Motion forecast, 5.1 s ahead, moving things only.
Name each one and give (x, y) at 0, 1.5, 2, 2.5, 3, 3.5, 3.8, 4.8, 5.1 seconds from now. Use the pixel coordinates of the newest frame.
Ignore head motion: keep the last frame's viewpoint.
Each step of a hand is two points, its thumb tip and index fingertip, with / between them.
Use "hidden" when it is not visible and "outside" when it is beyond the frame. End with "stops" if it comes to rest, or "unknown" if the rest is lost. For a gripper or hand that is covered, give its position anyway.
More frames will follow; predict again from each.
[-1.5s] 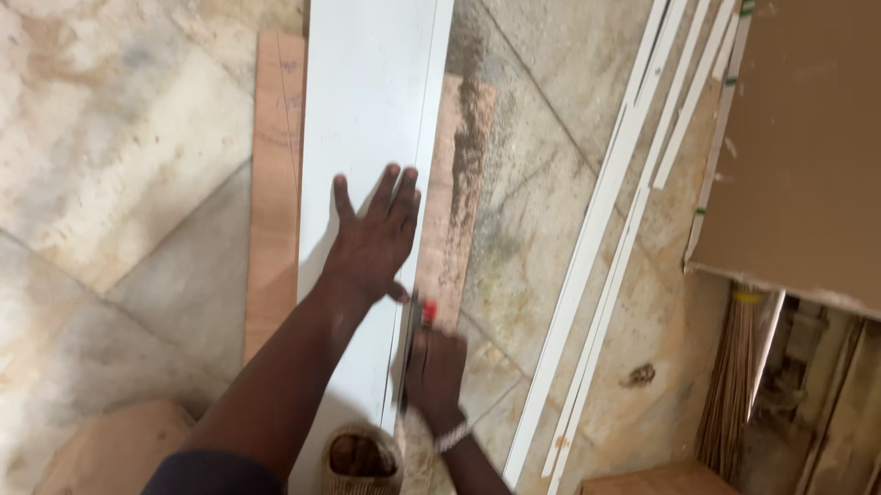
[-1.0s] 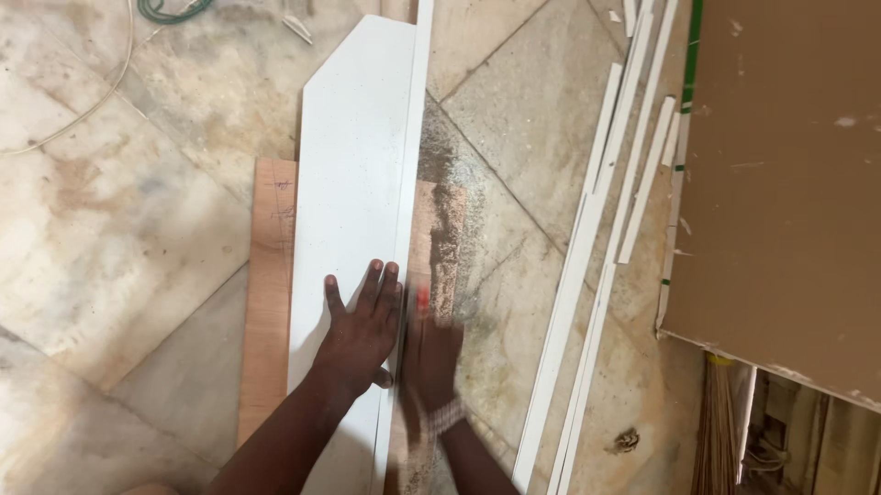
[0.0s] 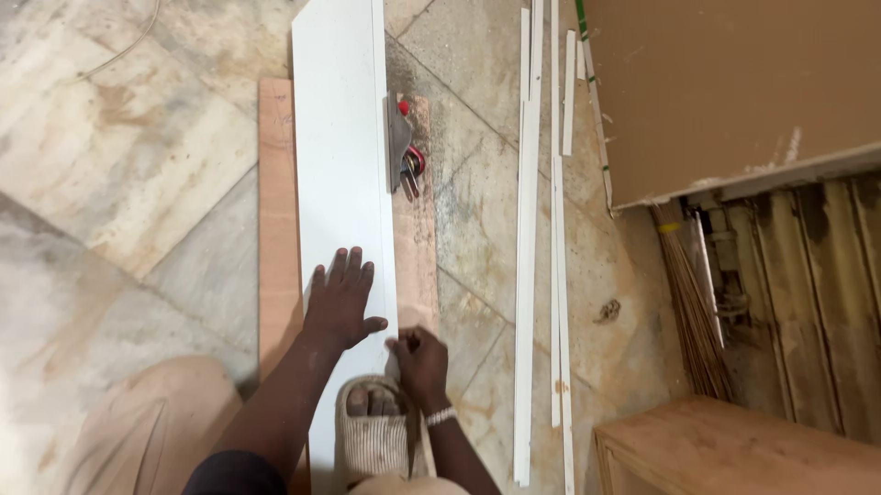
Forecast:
metal hand cutter with red knob: (402, 144) (409, 226) (412, 277) (410, 274) (399, 148) (400, 141) (400, 141) (400, 145) (409, 276)
left hand: (384, 322)/(367, 261) (393, 257)/(380, 190) (394, 262)/(379, 191) (392, 259)/(380, 184) (385, 253)/(377, 179) (366, 398)/(360, 354) (299, 405)/(287, 368) (386, 259)/(381, 175) (393, 259)/(382, 178)
right hand: (389, 341)/(397, 340) (407, 228)/(403, 221) (400, 273)/(398, 273) (400, 265)/(399, 265) (404, 194)/(419, 181) (394, 326)/(401, 330) (394, 372)/(400, 376) (409, 145)/(411, 155) (405, 270)/(406, 270)

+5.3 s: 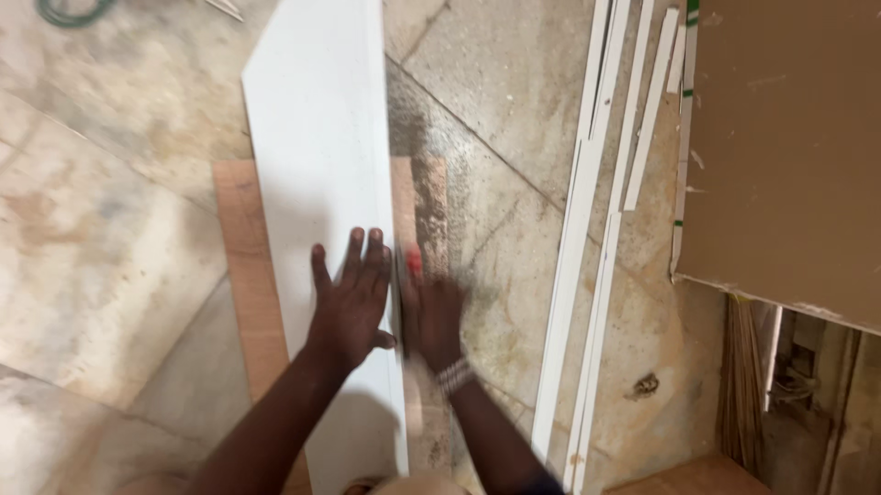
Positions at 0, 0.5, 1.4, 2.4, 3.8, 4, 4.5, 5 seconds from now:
metal hand cutter with red knob: (407, 289) (416, 394) (402, 284) (402, 284) (415, 242) stops
left hand: (392, 347)/(383, 251) (397, 343)/(383, 244) (352, 444)/(346, 402) (384, 356)/(365, 270) (405, 363)/(397, 262) (391, 346)/(389, 246) (354, 451)/(349, 401) (373, 395)/(367, 348)
right hand: (403, 295)/(406, 271) (413, 373)/(415, 345) (394, 426)/(408, 427) (430, 323)/(439, 301) (418, 218)/(423, 207) (422, 302)/(437, 296) (402, 431)/(414, 439) outside

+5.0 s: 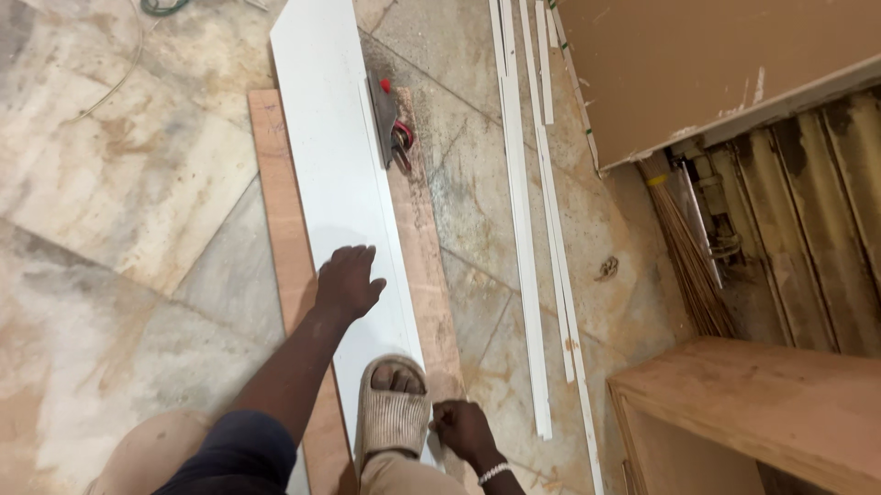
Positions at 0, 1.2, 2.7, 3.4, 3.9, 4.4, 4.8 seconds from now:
metal hand cutter with red knob: (390, 122) (391, 94) (424, 229) stops
long white laminate strip: (398, 261) (398, 261) (398, 261) (407, 317) (464, 263) (482, 290) (464, 270)
left hand: (381, 283)/(370, 247) (404, 221)/(385, 159) (422, 353)/(416, 316) (420, 362)/(401, 336) (508, 235)/(516, 232) (504, 395)/(487, 387) (502, 421)/(504, 426)
right hand: (433, 426)/(439, 427) (391, 103)/(391, 117) (449, 336)/(454, 330) (447, 409)/(451, 401) (486, 465)/(472, 455) (503, 380)/(493, 377) (493, 361)/(491, 347)

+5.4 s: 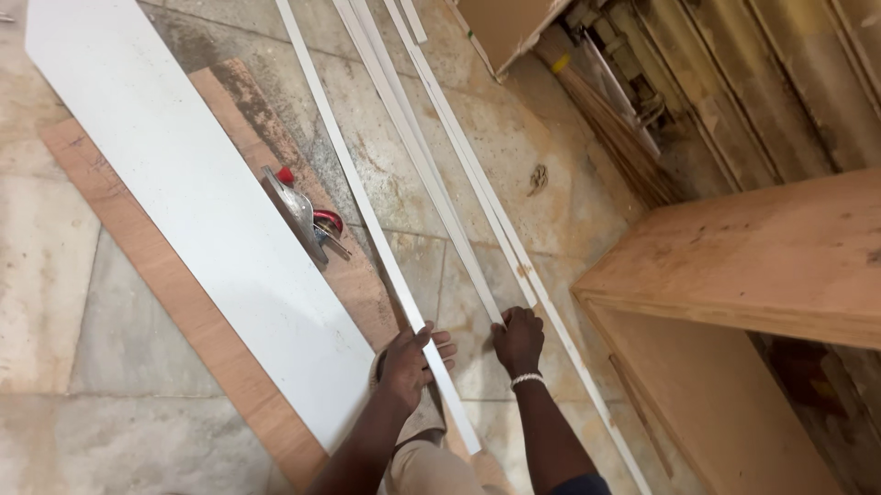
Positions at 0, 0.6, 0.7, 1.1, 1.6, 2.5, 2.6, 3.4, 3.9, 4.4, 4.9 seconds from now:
long white laminate strip: (372, 227) (374, 237) (375, 231) (370, 247) (357, 243) (372, 240) (370, 239) (384, 251) (371, 252) (352, 225) (355, 225)
long white laminate strip: (424, 172) (407, 220) (348, 223) (341, 211) hidden hidden hidden hidden hidden hidden hidden
long white laminate strip: hidden (436, 212) (436, 212) (436, 212) (436, 212) (449, 209) (445, 206) (381, 220) hidden hidden hidden
long white laminate strip: hidden (451, 210) (451, 210) (451, 210) (451, 210) (451, 210) (451, 210) (451, 210) (460, 228) (412, 182) (347, 199)
left hand: (428, 326)/(433, 326) (403, 313)/(427, 317) (408, 313)/(427, 317) (414, 320)/(424, 319) (397, 313)/(414, 318) (410, 303)/(422, 303) (406, 303)/(420, 302) (406, 297)/(426, 300) (407, 308)/(422, 313) stops
right hand: (495, 325)/(506, 320) (462, 352)/(456, 336) (443, 360)/(442, 346) (453, 333)/(457, 325) (482, 335)/(494, 330) (498, 332)/(508, 322) (498, 332)/(508, 326) (440, 362)/(440, 336) (501, 334)/(514, 322) (482, 343)/(488, 321) (443, 373)/(436, 350)

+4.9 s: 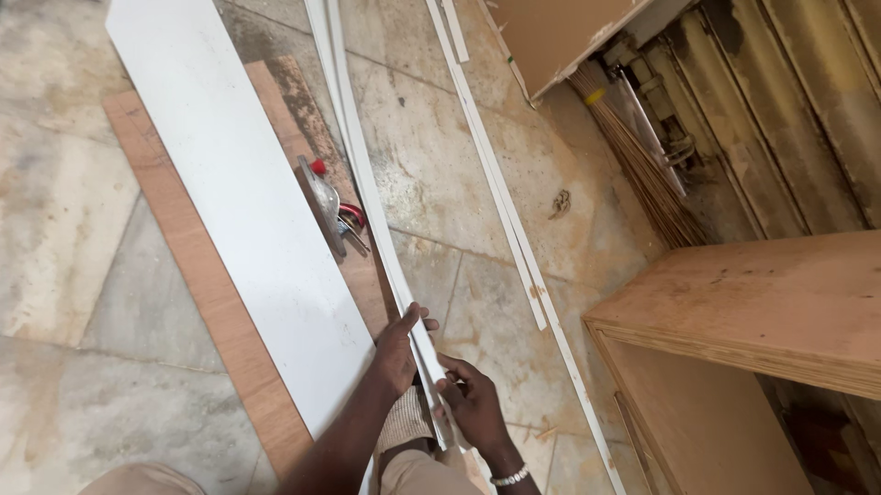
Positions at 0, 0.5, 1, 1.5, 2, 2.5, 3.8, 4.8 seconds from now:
long white laminate strip: (376, 220) (382, 238) (377, 223) (377, 230) (381, 245) (379, 243) (374, 236) (367, 225)
extra-long stained white laminate strip: (542, 292) (542, 292) (533, 300) (534, 304) (525, 317) (490, 283) (372, 202) hidden
long white laminate strip: (497, 199) (497, 199) (497, 199) (497, 199) (497, 199) (497, 199) (497, 199) (451, 154)
left hand: (411, 303)/(426, 311) (416, 315)/(422, 321) (412, 311)/(419, 318) (411, 313)/(418, 321) (407, 320)/(414, 328) (413, 328)/(419, 336) (416, 331)/(424, 335) (396, 322)/(408, 325)
right hand: (440, 379)/(435, 355) (540, 346)/(556, 336) (548, 360)/(558, 361) (542, 368)/(552, 369) (527, 388)/(538, 384) (490, 389)/(512, 382) (445, 412)/(444, 393) (496, 320)/(506, 313)

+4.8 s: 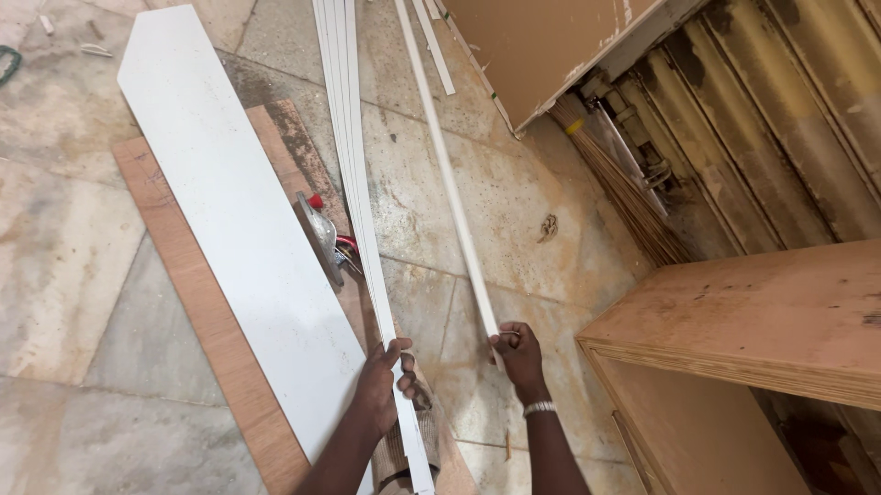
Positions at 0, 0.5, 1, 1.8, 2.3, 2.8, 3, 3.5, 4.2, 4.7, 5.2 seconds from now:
long white laminate strip: (368, 247) (390, 250) (408, 267) (398, 231) (448, 177) (384, 219) (379, 239) (405, 218) (404, 236) (404, 239) (398, 241)
long white laminate strip: (447, 179) (386, 217) hidden hidden hidden hidden hidden hidden hidden hidden hidden
left hand: (396, 341)/(408, 345) (417, 320)/(429, 330) (442, 318)/(452, 324) (421, 261)/(434, 269) (449, 183)/(468, 208) (405, 227)/(403, 230) (407, 278)/(402, 274) (461, 338)/(461, 331) (455, 363)/(462, 367) (453, 366)/(451, 371) (444, 355)/(441, 357)
right hand: (495, 339)/(504, 331) (448, 430)/(450, 415) (538, 406)/(519, 373) (466, 436)/(465, 419) (463, 451)/(462, 442) (460, 447)/(459, 436) (460, 439)/(458, 429) (479, 402)/(472, 395) (463, 399)/(456, 404) (459, 400)/(451, 405) (457, 400)/(448, 405)

